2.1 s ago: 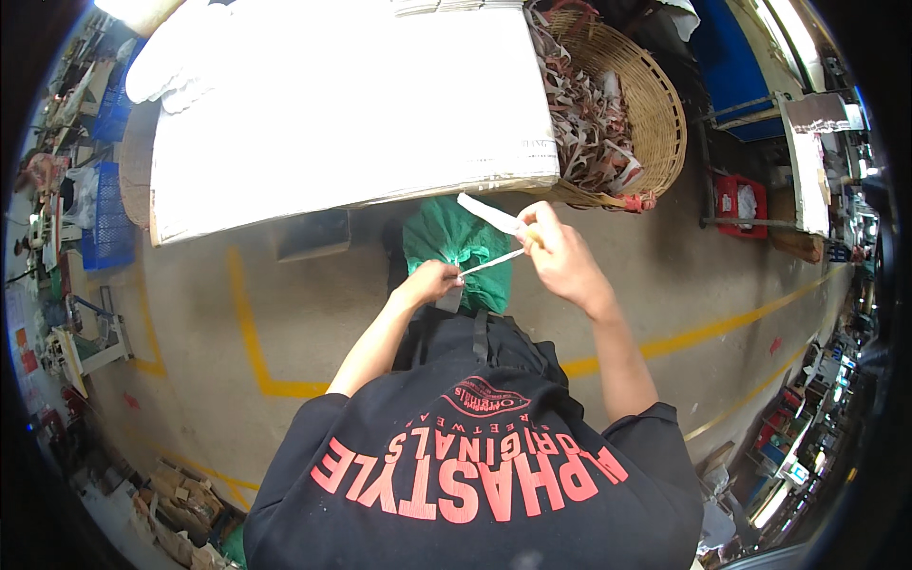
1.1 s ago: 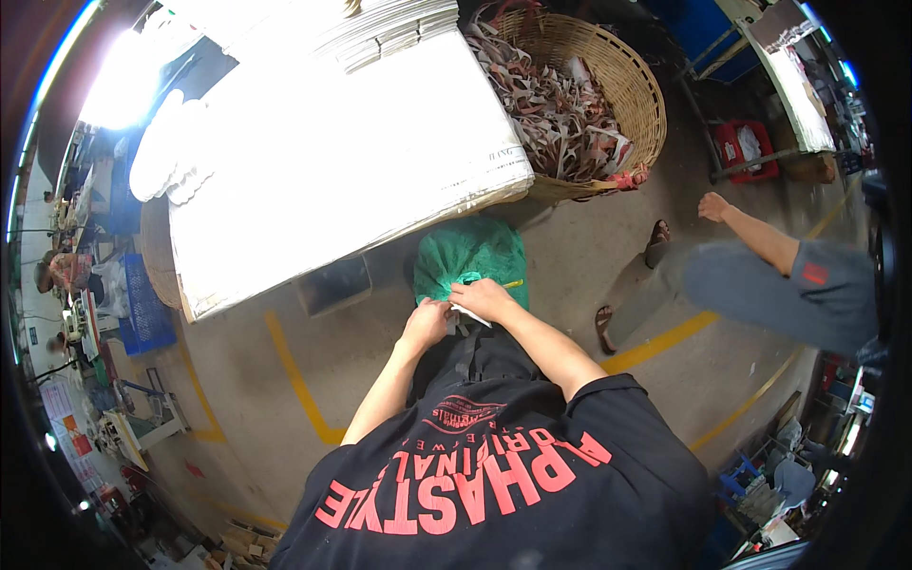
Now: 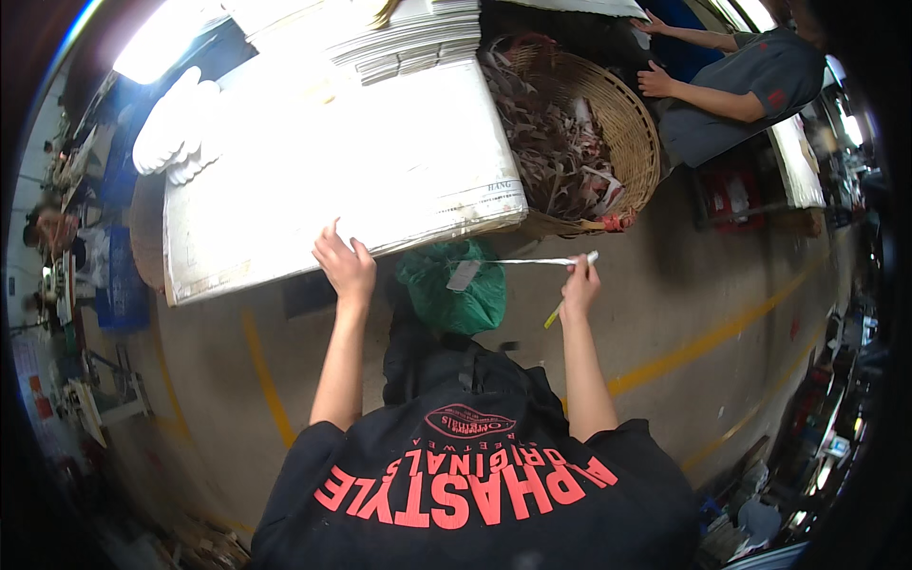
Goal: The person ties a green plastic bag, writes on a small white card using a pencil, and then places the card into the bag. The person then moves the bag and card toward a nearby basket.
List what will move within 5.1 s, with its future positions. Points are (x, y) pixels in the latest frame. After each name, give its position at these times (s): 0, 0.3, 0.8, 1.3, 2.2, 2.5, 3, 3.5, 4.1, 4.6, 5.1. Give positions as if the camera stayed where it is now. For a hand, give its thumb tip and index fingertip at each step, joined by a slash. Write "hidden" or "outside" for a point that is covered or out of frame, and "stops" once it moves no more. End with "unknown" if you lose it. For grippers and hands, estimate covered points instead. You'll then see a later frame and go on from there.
green plastic bag: (453, 288) (464, 292) (516, 283) (514, 295) (506, 285) (503, 289) (450, 318) (385, 334) (377, 329) (343, 342) (343, 342)
long white card: hidden hidden hidden hidden hidden (317, 206) (306, 415) (283, 392) (249, 420) (191, 409) (124, 322)
yellow pencil: (564, 301) (585, 302) (580, 265) (578, 297) (591, 221) (570, 278) (490, 302) hidden hidden hidden (140, 307)
left hand: (354, 244)/(339, 219) (314, 238)/(280, 225) (309, 226)/(276, 232) (319, 229)/(286, 228) (313, 224)/(286, 225) (296, 245)/(288, 239) (295, 436)/(293, 434) (284, 407)/(280, 404) (254, 451)/(259, 449) (190, 424)/(195, 420) (120, 354)/(125, 350)
right hand: (585, 254)/(571, 257) (601, 267)/(586, 280) (584, 225)/(567, 244) (604, 246)/(594, 264) (605, 171)/(595, 188) (564, 212)/(554, 229) (514, 240)/(506, 260) (357, 287)/(360, 303) (313, 276)/(318, 284) (270, 321)/(280, 321) (127, 296)/(132, 297)

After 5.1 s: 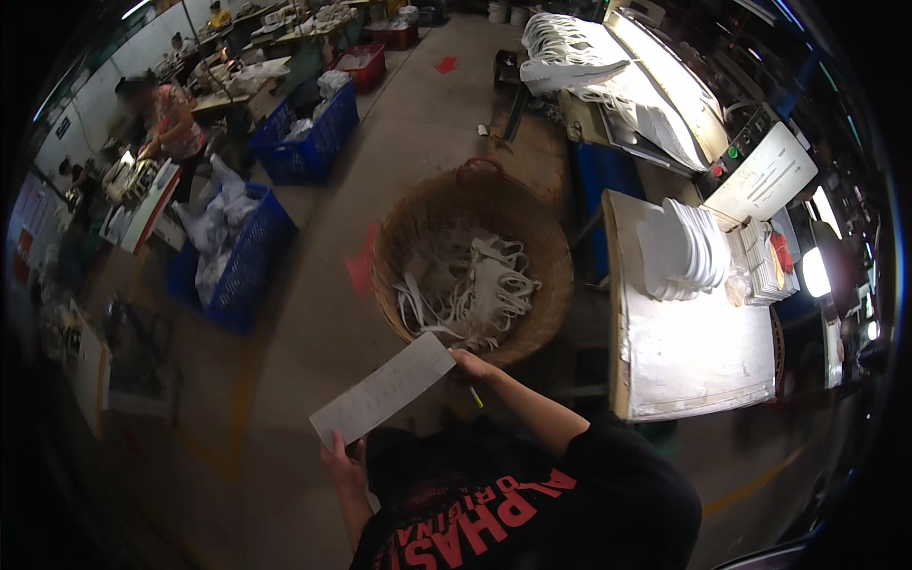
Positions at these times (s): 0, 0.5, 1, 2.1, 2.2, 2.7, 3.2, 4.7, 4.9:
long white card: (382, 390) (310, 284) (388, 238) (541, 72) (560, 69) (649, 45) (699, 57) (786, 105) (788, 101)
yellow pencil: (475, 393) (385, 314) (423, 259) (533, 82) (558, 79) (684, 81) (785, 104) hidden (812, 133)
left hand: (331, 432)/(334, 425) (265, 289)/(271, 289) (332, 89)/(336, 86) (524, 67)/(528, 75) (548, 63)/(553, 70) (637, 41)/(641, 47) (690, 55)/(693, 64) (779, 111)/(786, 114) (783, 105)/(788, 108)
right hand: (441, 363)/(425, 362) (364, 283)/(364, 291) (414, 244)/(412, 253) (546, 81)/(546, 84) (572, 86)/(571, 90) (702, 64)/(707, 69) (784, 103)/(793, 98) (807, 98)/(814, 108) (806, 97)/(814, 106)

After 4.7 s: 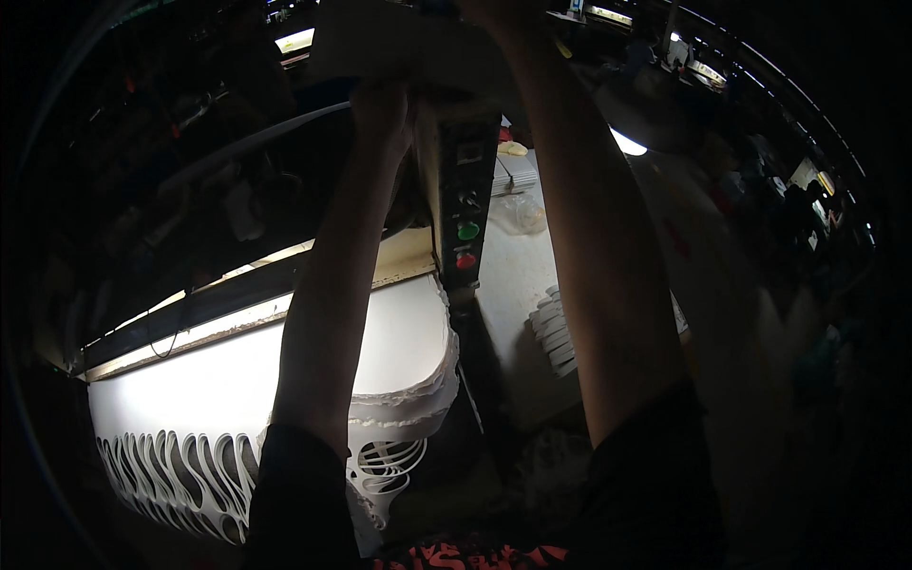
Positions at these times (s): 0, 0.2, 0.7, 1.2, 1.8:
long white card: (406, 46) (407, 34) (445, 57) hidden hidden
left hand: (411, 74)/(406, 58) (410, 56)/(409, 44) (362, 448)/(378, 445) (348, 558)/(360, 557) outside
right hand: outside outside (530, 418)/(527, 425) outside outside

